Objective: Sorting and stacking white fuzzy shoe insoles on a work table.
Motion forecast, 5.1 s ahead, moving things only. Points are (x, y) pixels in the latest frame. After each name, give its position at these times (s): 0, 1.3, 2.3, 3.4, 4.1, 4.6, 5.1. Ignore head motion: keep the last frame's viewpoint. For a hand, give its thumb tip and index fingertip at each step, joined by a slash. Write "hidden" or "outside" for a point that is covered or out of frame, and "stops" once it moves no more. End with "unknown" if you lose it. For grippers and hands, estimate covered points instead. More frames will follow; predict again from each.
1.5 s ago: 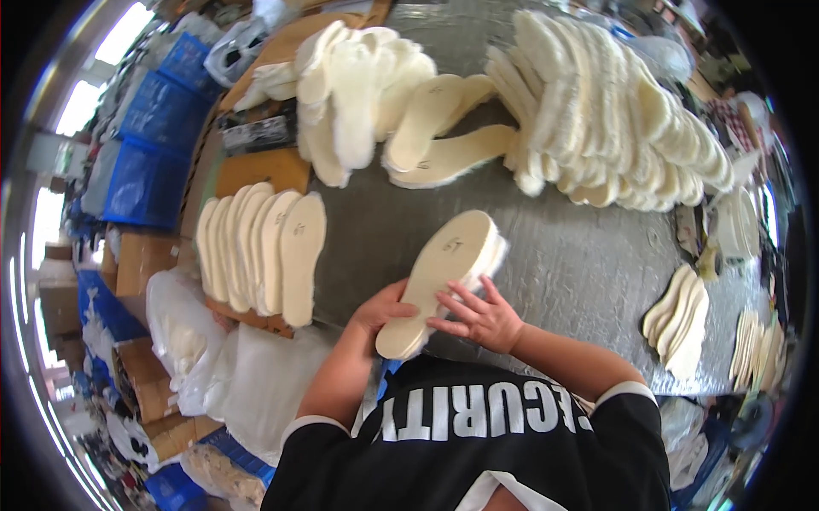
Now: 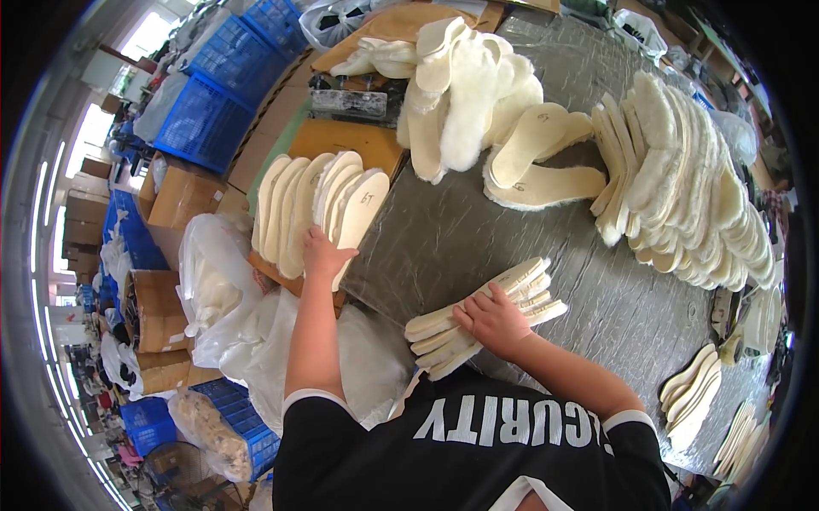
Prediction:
small stack of white fuzzy insoles: (348, 211) (488, 293) (484, 277) (499, 277) hidden hidden hidden
few white fuzzy insoles: (301, 212) (301, 212) (301, 212) (301, 212) (301, 212) (306, 209) (400, 208)
left hand: (349, 252)/(311, 227) (455, 312)/(453, 275) (410, 321)/(409, 312) (453, 321)/(453, 282) (464, 332)/(466, 284) (308, 238)/(283, 239) (350, 259)/(352, 211)
right hand: (472, 324)/(460, 310) (548, 312)/(559, 252) (486, 243)/(463, 214) (509, 348)/(490, 326) (488, 344)/(471, 312) (493, 349)/(473, 310) (485, 340)/(466, 308)

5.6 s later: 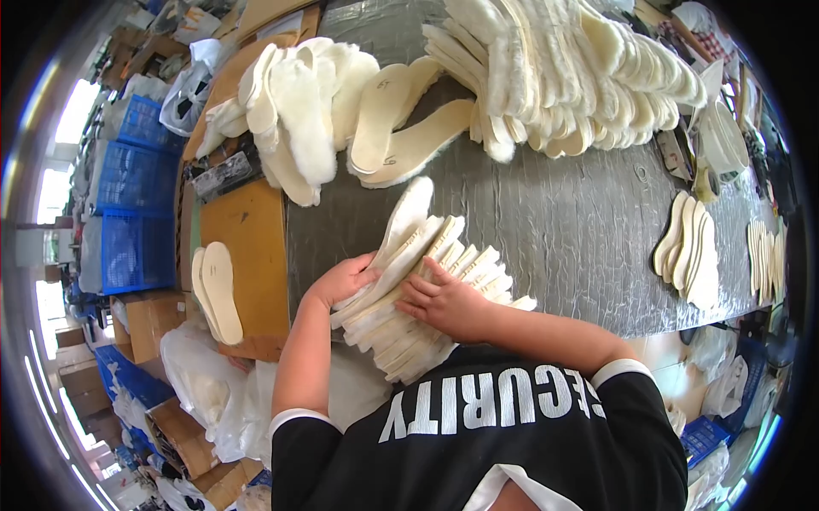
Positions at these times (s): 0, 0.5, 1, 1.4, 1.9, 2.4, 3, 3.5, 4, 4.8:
bundle of white fuzzy insoles: (425, 301) (422, 305) (432, 294) (425, 294) (418, 303) (434, 288) (464, 283) (458, 293) (496, 285) (558, 263)
left hand: (379, 273)/(387, 256) (353, 272)/(362, 256) (368, 298)/(357, 272) (368, 312)/(359, 284) (315, 330)/(327, 311) (318, 315)/(338, 285) (364, 268)/(368, 258) (411, 314)/(409, 275) (469, 316)/(480, 279) (534, 266)/(535, 219)
right hand: (429, 319)/(400, 301) (430, 321)/(398, 306) (447, 220)/(441, 183) (431, 248)/(413, 205) (416, 233)/(404, 220) (488, 220)/(458, 201) (508, 226)/(498, 200) (424, 283)/(438, 256) (487, 282)/(493, 245) (547, 274)/(528, 235)

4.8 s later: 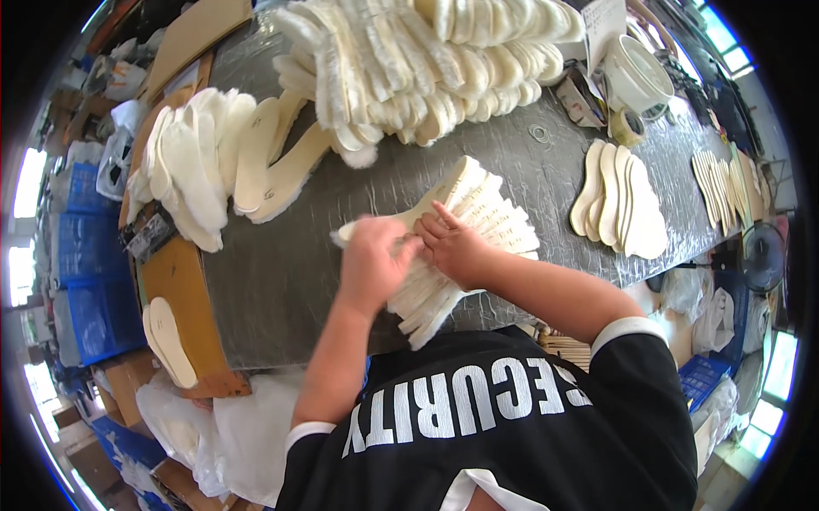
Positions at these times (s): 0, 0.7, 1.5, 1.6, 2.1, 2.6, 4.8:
bundle of white fuzzy insoles: (448, 253) (445, 240) (443, 237) (444, 238) (445, 240) (471, 261) (470, 261)
left hand: (419, 263)/(406, 216) (406, 207)/(398, 179) (415, 235)/(421, 210) (424, 241)/(422, 219) (439, 244)/(416, 216) (420, 230)/(422, 191) (439, 251)/(436, 204)
right hand: (444, 265)/(411, 233) (439, 287)/(413, 261) (438, 293)/(421, 262) (439, 294)/(424, 262) (444, 298)/(431, 272) (447, 288)/(428, 254) (467, 281)/(445, 240)

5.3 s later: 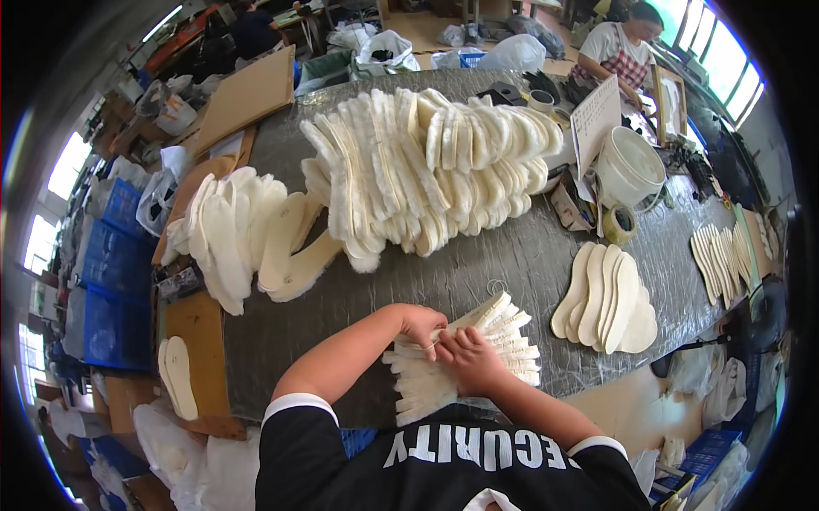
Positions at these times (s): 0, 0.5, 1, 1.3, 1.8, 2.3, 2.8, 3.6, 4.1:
bundle of white fuzzy insoles: (461, 358) (459, 354) (456, 346) (459, 343) (454, 332) (453, 340) (461, 356) (446, 355) (370, 337)
thin rubber band: hidden hidden (399, 366) (404, 359) (449, 357) (440, 345) (432, 334) hidden hidden
left hand: (425, 364)/(441, 332) (390, 366)/(393, 353) (400, 396)/(394, 391) (412, 383)/(410, 378) (466, 414)/(459, 390) (476, 409)/(459, 378) (439, 337)/(436, 345) (428, 422)/(423, 423) (388, 384)/(374, 365)
right hand: (460, 379)/(439, 344) (463, 377)/(437, 339) (464, 363)/(441, 315) (467, 362)/(441, 307) (458, 353)/(433, 295) (449, 365)/(431, 307) (486, 350)/(477, 313) (486, 350)/(484, 327) (448, 362)/(420, 313)

